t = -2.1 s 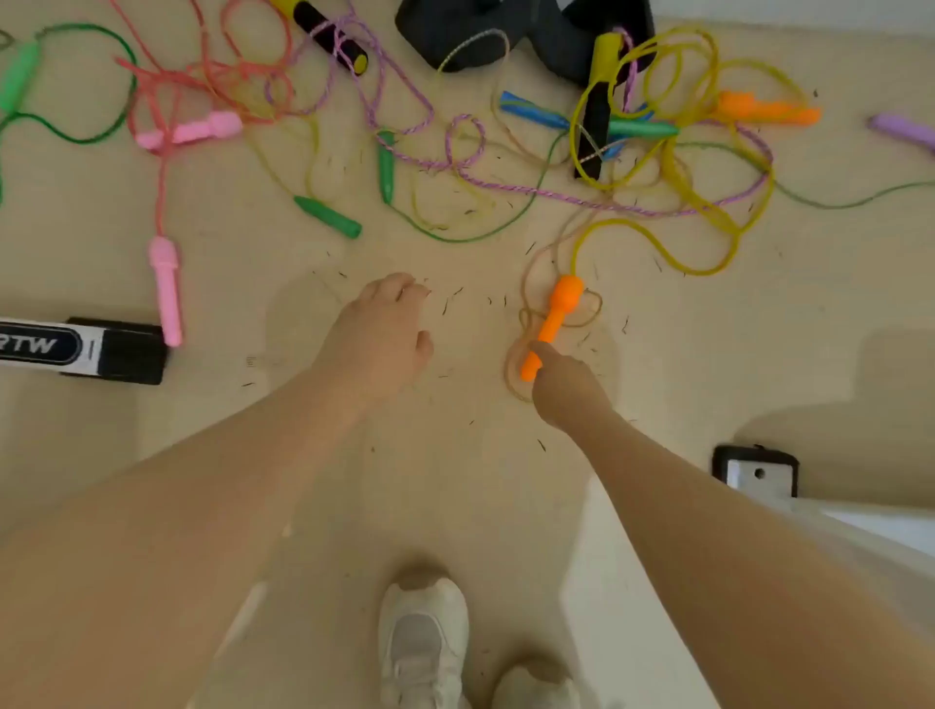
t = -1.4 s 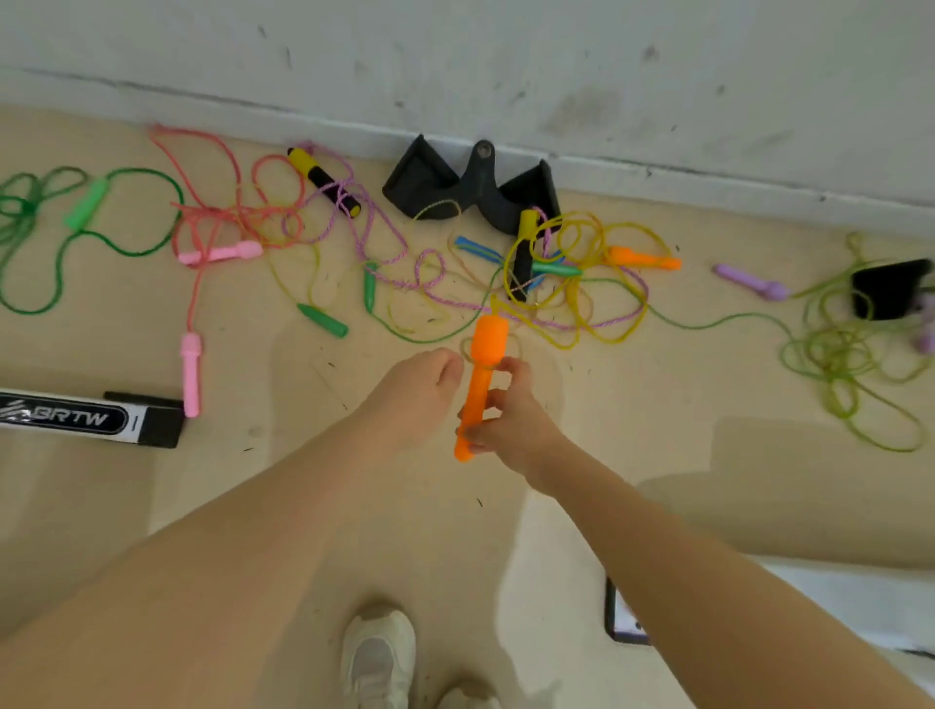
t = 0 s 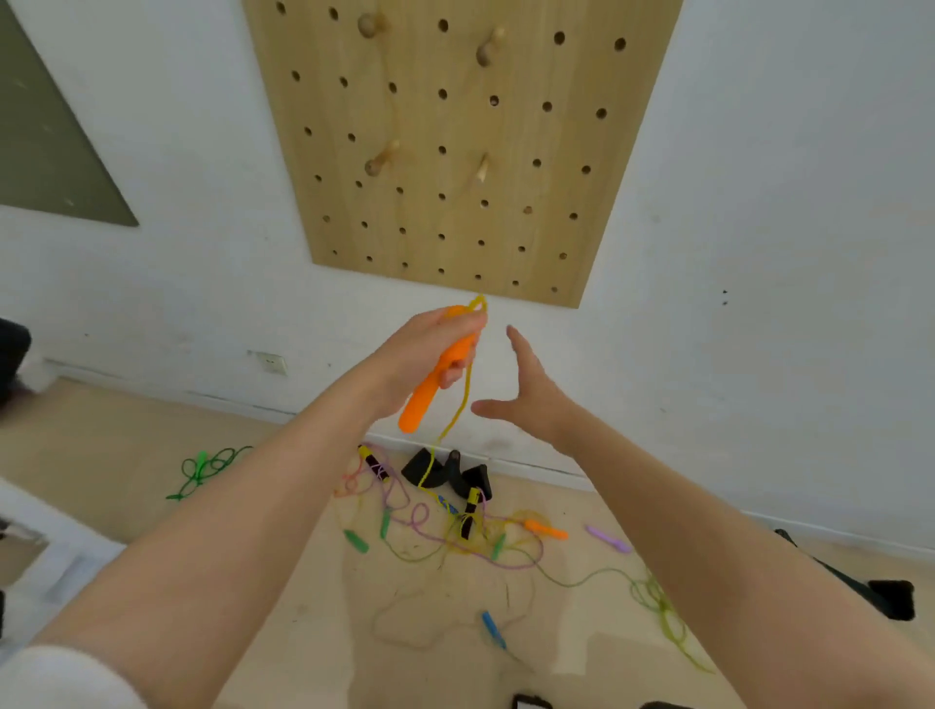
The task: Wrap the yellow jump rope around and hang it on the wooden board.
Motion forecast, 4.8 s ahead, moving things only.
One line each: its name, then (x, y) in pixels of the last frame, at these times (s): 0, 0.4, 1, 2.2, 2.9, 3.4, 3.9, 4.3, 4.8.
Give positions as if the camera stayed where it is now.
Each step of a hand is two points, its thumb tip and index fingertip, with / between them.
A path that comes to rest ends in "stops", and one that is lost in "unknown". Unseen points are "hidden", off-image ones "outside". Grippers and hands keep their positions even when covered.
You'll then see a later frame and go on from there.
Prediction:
yellow jump rope with orange handles: (462, 383) (407, 309) (300, 253) (400, 252) (378, 275) (402, 287) (361, 250) (392, 261) (389, 319)
left hand: (484, 323)/(480, 344) (308, 257)/(307, 219) (275, 246)/(325, 222) (380, 204)/(378, 220) (359, 220)/(358, 198) (425, 242)/(427, 263) (321, 188)/(355, 182) (413, 254)/(409, 264) (430, 284)/(406, 305)
right hand: (468, 401)/(497, 335) (484, 362)/(498, 379) (349, 211)/(360, 220) (416, 207)/(418, 217) (451, 298)/(453, 316) (400, 266)/(428, 249) (472, 275)/(468, 290) (402, 344)/(413, 341) (408, 301)/(444, 283)

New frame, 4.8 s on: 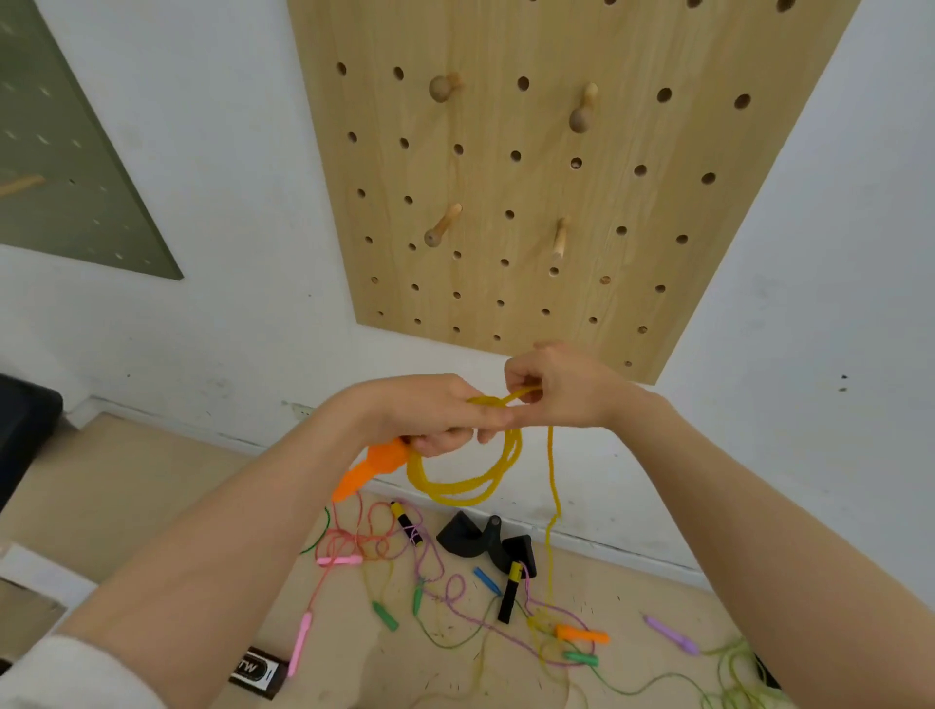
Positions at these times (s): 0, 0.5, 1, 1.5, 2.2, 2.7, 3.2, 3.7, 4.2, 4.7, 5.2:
yellow jump rope with orange handles: (460, 453) (404, 395) (491, 440) (441, 402) (496, 446) (423, 361) (420, 388) (361, 365) (331, 300) (317, 307) (279, 336)
left hand: (515, 412)/(483, 437) (340, 345)/(355, 349) (505, 386)/(511, 416) (416, 354)/(429, 335) (508, 407)/(497, 435) (379, 301)/(396, 309) (418, 345)/(425, 378) (366, 326)/(348, 338) (333, 279)/(332, 296) (324, 299)/(336, 308) (277, 269)/(263, 315)
right hand: (484, 426)/(529, 403) (549, 454)/(545, 476) (492, 421)/(513, 397) (535, 414)/(535, 434) (519, 416)/(555, 400) (519, 427)/(524, 443) (421, 361)/(452, 341) (385, 310)/(394, 314) (326, 386)/(338, 393) (309, 349)/(315, 360) (258, 313)/(295, 243)

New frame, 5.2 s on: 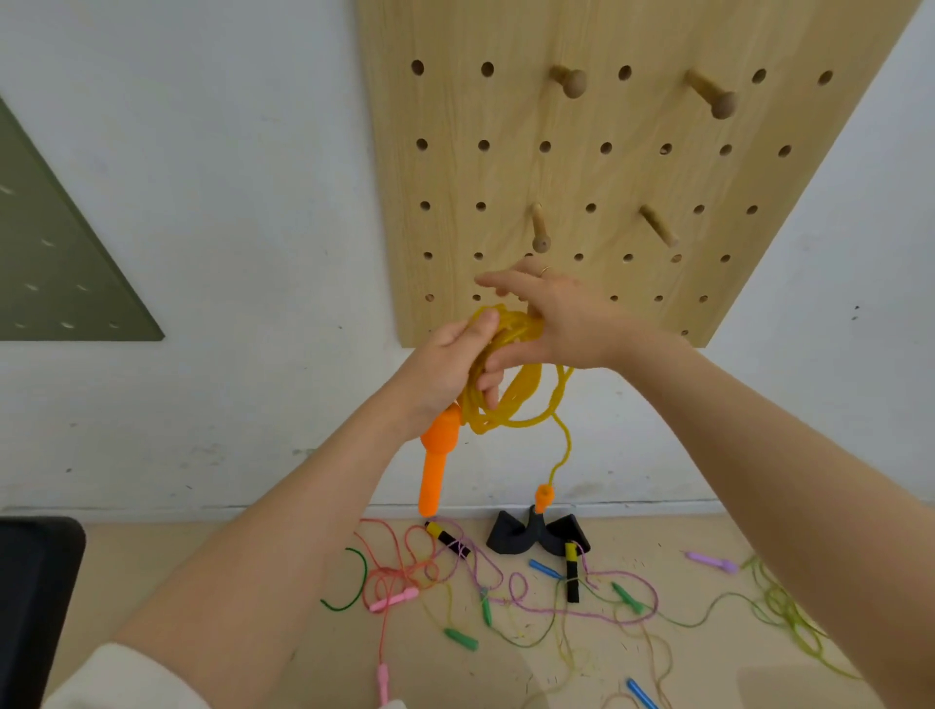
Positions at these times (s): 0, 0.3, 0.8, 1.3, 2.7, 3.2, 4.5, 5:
yellow jump rope with orange handles: (508, 383) (481, 377) (495, 395) (491, 389) (640, 359) (665, 322) (680, 204) (621, 207)
left hand: (495, 307)/(499, 363) (474, 313)/(496, 346) (482, 308)/(505, 363) (492, 352)/(488, 354) (713, 298)/(681, 344) (710, 259)/(695, 310) (724, 167)/(701, 144) (643, 182)/(649, 140)
right hand: (479, 362)/(474, 274) (487, 327)/(485, 268) (485, 331)/(475, 281) (507, 361)/(504, 358) (662, 292)/(671, 313) (727, 270)/(631, 334) (720, 156)/(712, 168) (642, 164)/(639, 131)

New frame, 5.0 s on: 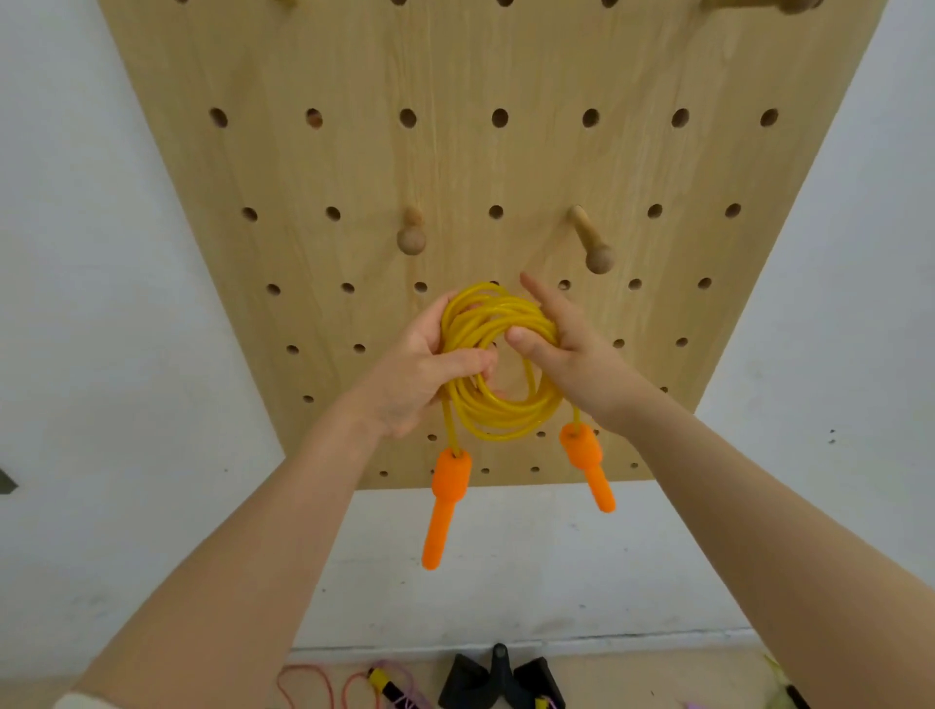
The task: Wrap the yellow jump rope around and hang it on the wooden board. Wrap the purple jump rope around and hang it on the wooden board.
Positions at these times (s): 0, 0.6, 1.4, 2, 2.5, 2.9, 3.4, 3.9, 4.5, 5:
yellow jump rope with orange handles: (500, 365) (417, 386) (432, 367) (424, 387) stops
purple jump rope with yellow-black handles: (402, 690) (402, 690) (402, 690) (402, 690) (402, 690) outside outside (548, 677) (558, 654) outside
left hand: (493, 363)/(501, 306) (390, 383)/(393, 362) (419, 391)/(395, 325) (464, 610)/(440, 573) outside outside outside (546, 671)/(547, 672) (526, 699)/outside (542, 646)/(596, 675)
right hand: (503, 330)/(508, 282) (439, 388)/(440, 376) (460, 391)/(483, 356) (558, 586)/(553, 597) outside outside/(550, 702) outside (564, 671)/(574, 675) (667, 576)/(700, 609) outside

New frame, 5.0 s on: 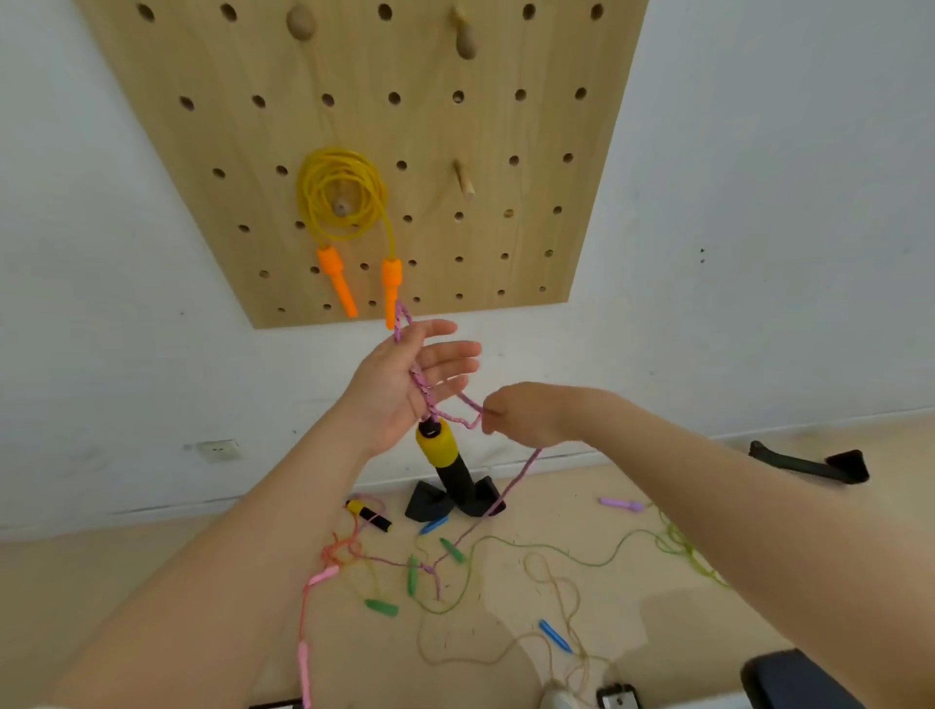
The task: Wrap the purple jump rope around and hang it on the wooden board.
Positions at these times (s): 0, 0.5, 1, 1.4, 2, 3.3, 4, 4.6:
purple jump rope with yellow-black handles: (435, 402) (547, 373) (595, 339) (538, 336) (497, 398) (439, 358) (484, 354) (457, 351)
left hand: (423, 322)/(457, 332) (544, 310)/(556, 360) (572, 288)/(577, 342) (519, 261)/(538, 231) (493, 325)/(514, 358) (433, 281)/(444, 257) (475, 300)/(453, 339) (464, 294)/(467, 274)
right hand: (487, 415)/(490, 423) (566, 337)/(543, 320) (641, 295)/(659, 314) (606, 323)/(590, 323) (488, 362)/(505, 349) (505, 385)/(508, 407) (550, 248)/(547, 313) (497, 387)/(509, 404)

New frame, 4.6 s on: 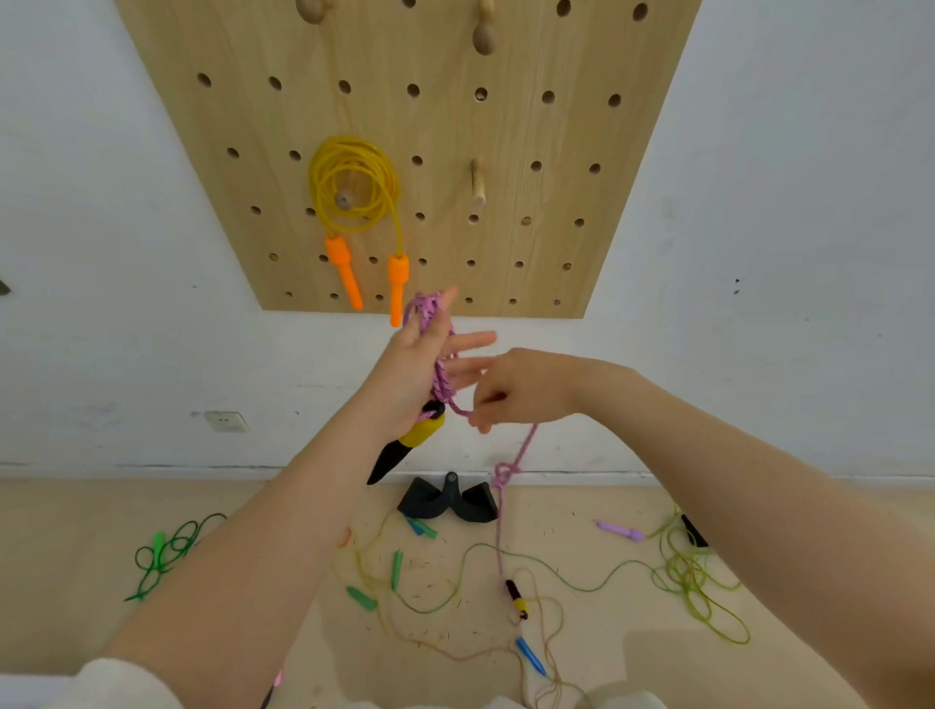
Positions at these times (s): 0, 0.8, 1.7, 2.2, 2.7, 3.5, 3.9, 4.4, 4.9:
purple jump rope with yellow-black handles: (438, 365) (452, 347) (454, 393) (482, 358) (489, 376) (426, 356) (422, 393) (415, 378) (469, 381)
left hand: (447, 308)/(457, 286) (404, 275)/(417, 295) (422, 308)/(437, 377) (443, 294)/(452, 359) (504, 347)/(511, 362) (442, 309)/(453, 303) (412, 329)/(466, 349) (361, 293)/(374, 374) (462, 318)/(501, 311)
right hand: (470, 411)/(482, 431) (487, 334)/(489, 357) (465, 311)/(476, 315) (506, 353)/(512, 370) (489, 435)/(512, 443) (485, 444)/(486, 444) (444, 340)/(451, 344) (423, 366)/(426, 371) (450, 372)/(442, 373)

